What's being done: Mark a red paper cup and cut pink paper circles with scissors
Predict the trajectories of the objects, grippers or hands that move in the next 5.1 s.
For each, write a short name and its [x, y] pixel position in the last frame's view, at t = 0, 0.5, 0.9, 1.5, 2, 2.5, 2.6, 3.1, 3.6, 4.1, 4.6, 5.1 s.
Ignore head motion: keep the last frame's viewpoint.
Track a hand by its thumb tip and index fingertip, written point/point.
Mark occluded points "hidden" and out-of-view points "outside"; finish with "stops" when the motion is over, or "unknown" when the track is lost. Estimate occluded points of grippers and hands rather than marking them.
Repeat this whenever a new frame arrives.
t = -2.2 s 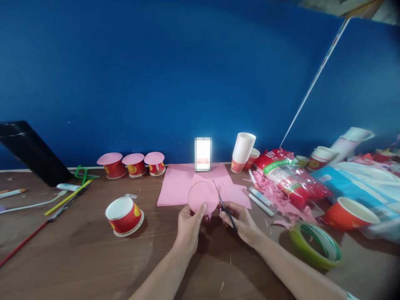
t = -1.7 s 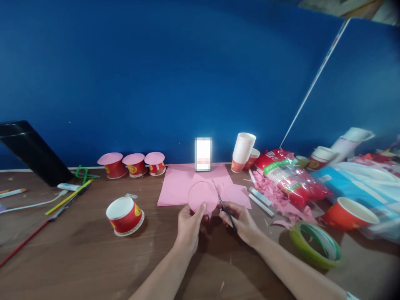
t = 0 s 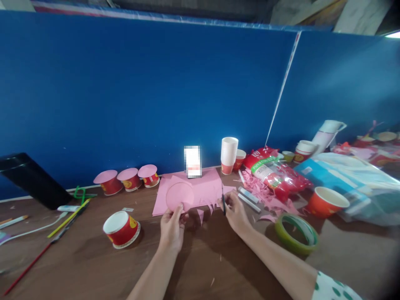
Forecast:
black-handled scissors: [224, 202] [216, 201] [215, 202] [213, 202] [210, 202] [210, 202] [210, 202] [211, 201] [211, 201] [210, 202] stops
pink paper piece with traced circle: [179, 195] [186, 194] [190, 192] [186, 192] [187, 192] [188, 193] [188, 193] [188, 193] [189, 193] [191, 194] [192, 195] [193, 196]
left hand: [183, 205]/[180, 206] [189, 203]/[185, 204] [191, 201]/[189, 201] [187, 202]/[186, 202] [187, 202]/[186, 203] [189, 202]/[188, 201] [189, 201]/[188, 201] [190, 201]/[189, 200] [190, 202]/[189, 201] [193, 203]/[192, 203] stops
right hand: [219, 200]/[225, 204] [217, 206]/[216, 205] [214, 208]/[215, 207] [212, 210]/[211, 200] stops

